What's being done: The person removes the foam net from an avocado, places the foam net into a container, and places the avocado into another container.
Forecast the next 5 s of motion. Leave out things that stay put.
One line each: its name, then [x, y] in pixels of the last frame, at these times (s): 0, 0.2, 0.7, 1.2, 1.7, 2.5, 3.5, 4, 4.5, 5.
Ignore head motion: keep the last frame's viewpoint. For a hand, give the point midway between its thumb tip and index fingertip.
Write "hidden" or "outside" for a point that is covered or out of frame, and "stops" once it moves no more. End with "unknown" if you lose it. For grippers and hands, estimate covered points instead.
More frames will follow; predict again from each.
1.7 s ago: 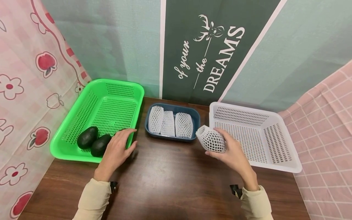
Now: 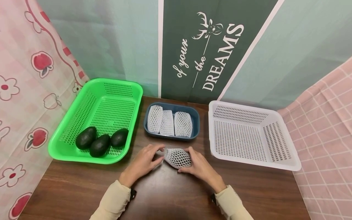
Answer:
dark green avocado: [179, 158] [179, 158] [180, 159] [177, 161] [174, 161] [169, 162] [154, 145] [137, 133] [120, 129] [113, 126]
white foam net: [178, 158] [178, 158] [180, 159] [180, 161] [179, 162] [178, 162] [181, 142] [190, 128] [189, 119] [194, 116]
left hand: [167, 154] [169, 156] [171, 156] [174, 160] [174, 161] [174, 162] [157, 146] [139, 133] [121, 129] [114, 126]
right hand: [184, 162] [185, 162] [186, 163] [187, 165] [186, 166] [186, 166] [196, 148] [200, 133] [200, 124] [202, 122]

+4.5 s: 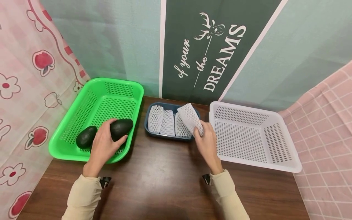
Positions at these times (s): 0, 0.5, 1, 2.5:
dark green avocado: [121, 128] [114, 125] stops
left hand: [122, 128] [114, 126] [112, 124] [111, 123]

